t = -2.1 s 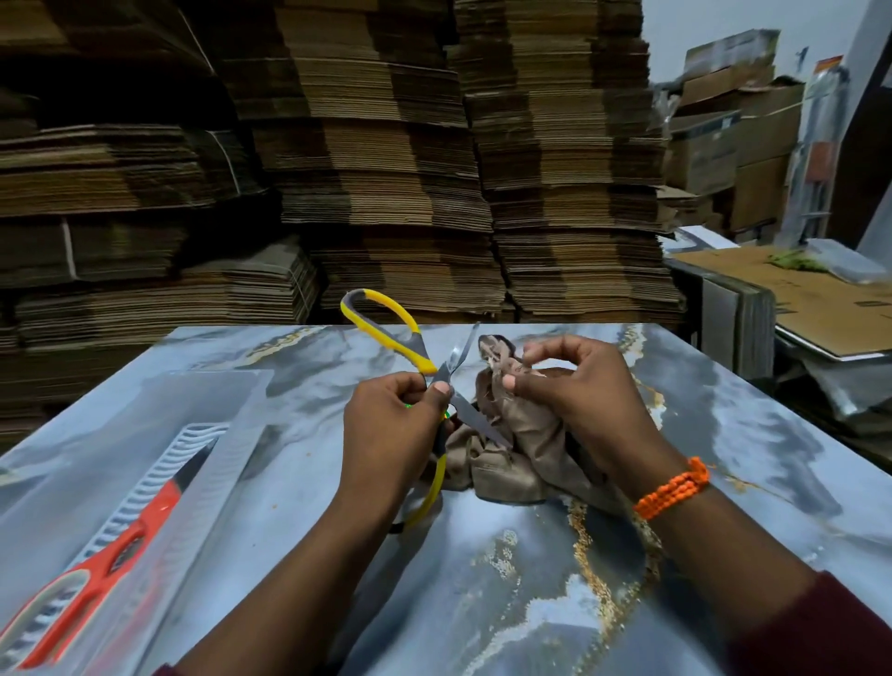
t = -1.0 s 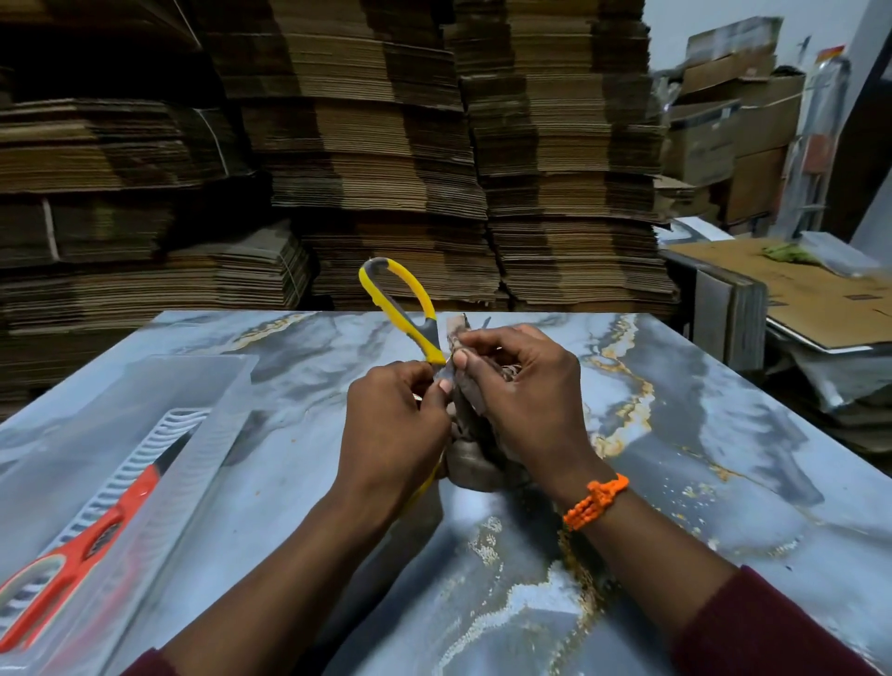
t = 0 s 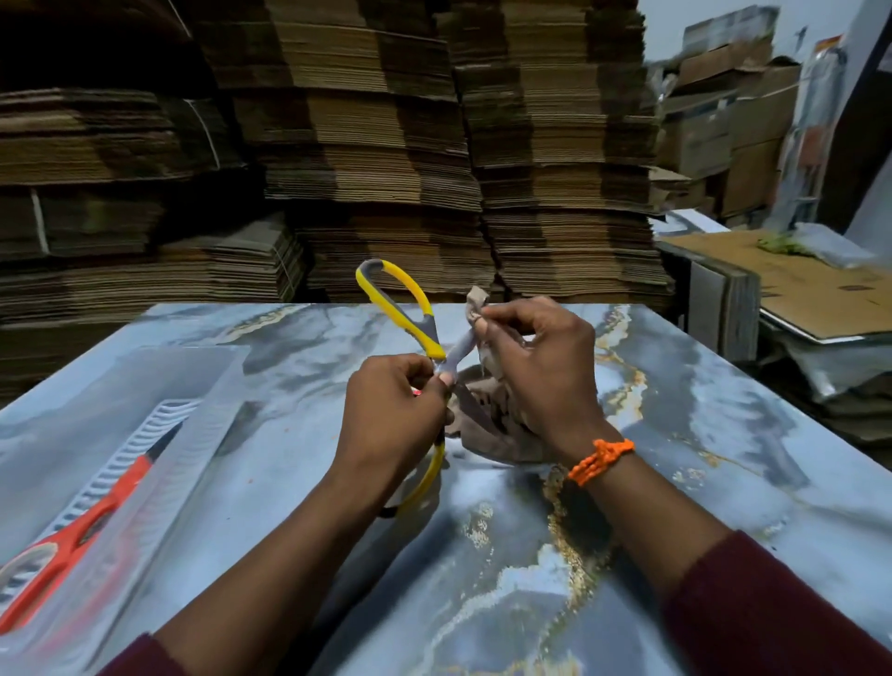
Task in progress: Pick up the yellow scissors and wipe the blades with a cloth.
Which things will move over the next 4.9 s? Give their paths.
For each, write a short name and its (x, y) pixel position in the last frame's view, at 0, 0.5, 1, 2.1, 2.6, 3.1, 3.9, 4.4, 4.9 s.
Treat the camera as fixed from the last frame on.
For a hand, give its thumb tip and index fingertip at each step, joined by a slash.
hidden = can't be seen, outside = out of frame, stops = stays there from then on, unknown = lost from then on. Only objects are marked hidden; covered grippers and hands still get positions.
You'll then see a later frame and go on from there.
yellow-handled scissors: (442, 367) (442, 372) (455, 364) (423, 361) (436, 364) (441, 355) (438, 369) (445, 365) (414, 350)
brown cloth: (496, 411) (492, 416) (543, 399) (475, 428) (487, 418) (511, 417) (489, 422) (542, 409) (466, 431)
right hand: (485, 320)/(483, 308) (483, 328)/(481, 317) (570, 311)/(572, 307) (443, 361)/(443, 346) (479, 326)/(477, 313) (532, 315)/(528, 310) (479, 333)/(476, 324) (568, 296)/(562, 296) (449, 366)/(436, 349)

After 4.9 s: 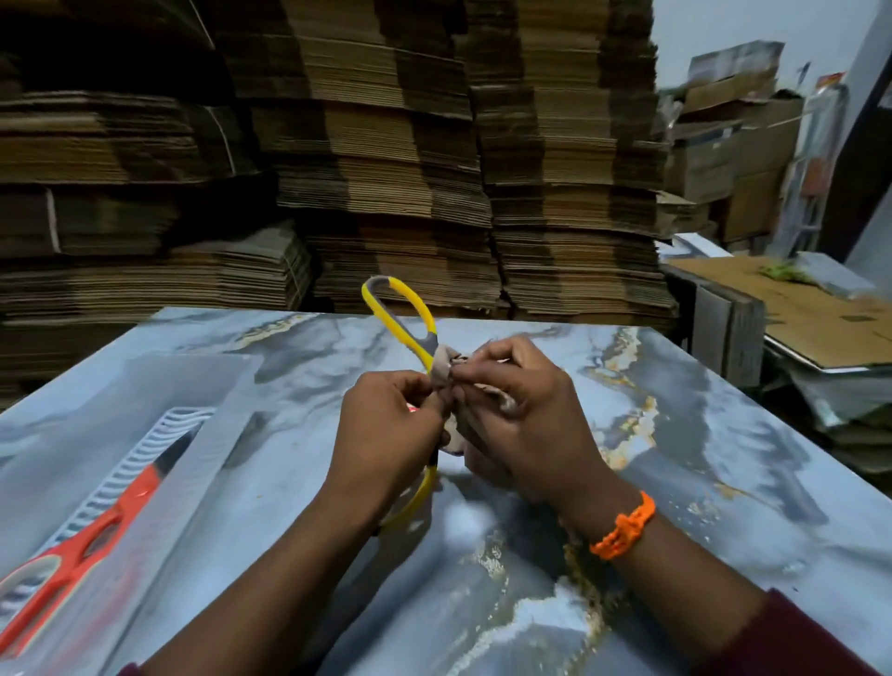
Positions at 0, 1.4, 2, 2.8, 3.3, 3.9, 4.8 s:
yellow-handled scissors: (432, 368) (425, 420) (457, 363) (414, 335) (448, 345) (396, 374) (440, 357)
brown cloth: (482, 453) (516, 466) (536, 459) (547, 438) (525, 489) (485, 457) (556, 438)
left hand: (445, 388)/(455, 413) (430, 410)/(437, 415) (441, 377)/(451, 378) (419, 344)/(429, 347) (445, 356)/(459, 357) (400, 366)/(407, 375) (446, 363)/(451, 369)
right hand: (467, 386)/(454, 368) (494, 374)/(485, 360) (495, 382)/(492, 355) (528, 346)/(520, 344) (456, 379)/(459, 396) (463, 370)/(465, 348) (553, 336)/(548, 335)

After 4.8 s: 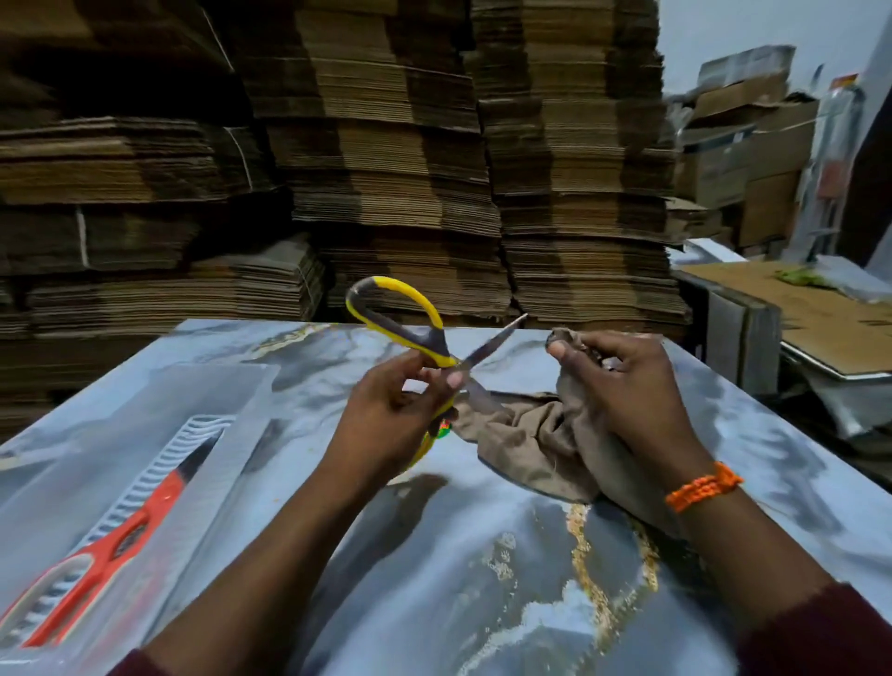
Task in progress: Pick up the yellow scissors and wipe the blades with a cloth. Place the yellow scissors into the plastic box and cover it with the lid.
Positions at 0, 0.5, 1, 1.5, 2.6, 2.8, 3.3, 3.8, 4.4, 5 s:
yellow-handled scissors: (449, 365) (455, 405) (455, 416) (449, 423) (463, 425) (459, 425) (461, 407) (421, 421) (166, 498) (278, 500)
brown cloth: (560, 443) (550, 450) (534, 499) (535, 465) (707, 407) (692, 400) (668, 356) stops
clear plastic lid: hidden hidden hidden hidden hidden hidden hidden (50, 502) (50, 502) (168, 475)
left hand: (455, 371)/(459, 377) (434, 400)/(434, 366) (440, 405)/(441, 373) (439, 424)/(421, 363) (468, 415)/(463, 388) (466, 416)/(457, 386) (449, 389)/(457, 384) (399, 388)/(417, 389) (14, 541)/(52, 533) (141, 438)/(141, 420)
right hand: (559, 344)/(554, 343) (524, 359)/(513, 359) (467, 398)/(449, 374) (515, 403)/(515, 405) (671, 374)/(680, 381) (680, 352)/(678, 360) (569, 351)/(567, 367) (429, 474)/(428, 504) (155, 495)/(143, 514) (283, 451)/(295, 437)

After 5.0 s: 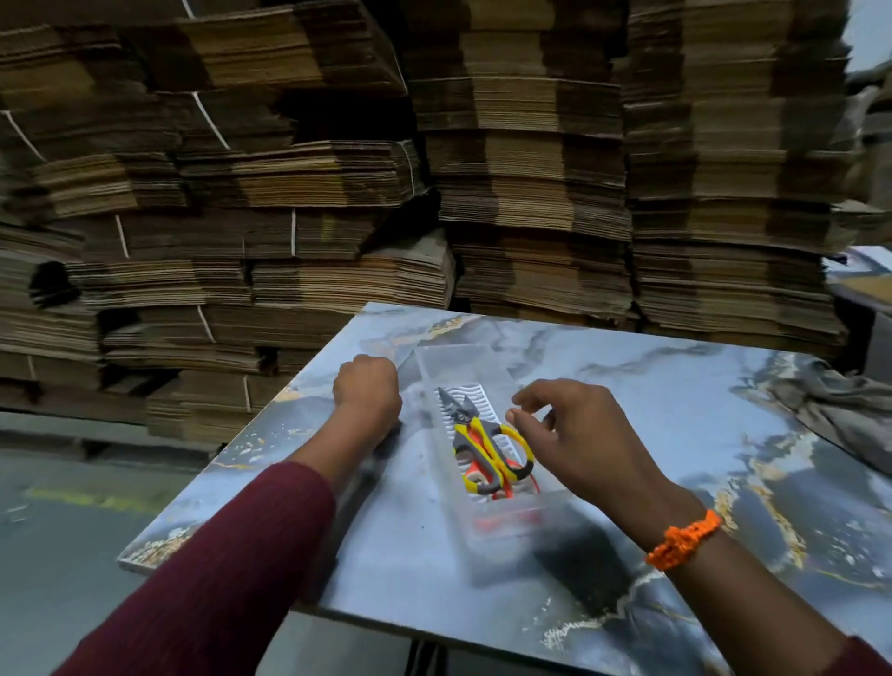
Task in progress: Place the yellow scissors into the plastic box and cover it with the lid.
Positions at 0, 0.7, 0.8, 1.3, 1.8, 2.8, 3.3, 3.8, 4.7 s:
clear plastic box: (488, 449) (488, 449) (488, 449) (488, 473) (452, 492) (474, 448) (464, 453) (465, 458) (439, 404)
clear plastic lid: (379, 418) (481, 430) (483, 433) (482, 436) (456, 458) (476, 408) (466, 411) (465, 417) (439, 362)
left hand: (379, 389)/(374, 376) (462, 459)/(446, 494) (463, 465)/(446, 501) (442, 346)/(433, 361) (428, 351)/(419, 352) (463, 325)/(464, 327) (461, 331)/(465, 328) (463, 332)/(454, 342) (384, 382)/(376, 377)
right hand: (511, 409)/(513, 401) (526, 435)/(556, 436) (521, 439)/(541, 413) (476, 369)/(488, 348) (484, 362)/(485, 344) (514, 333)/(520, 332) (503, 337)/(507, 326) (504, 337)/(525, 348) (439, 413)/(470, 419)

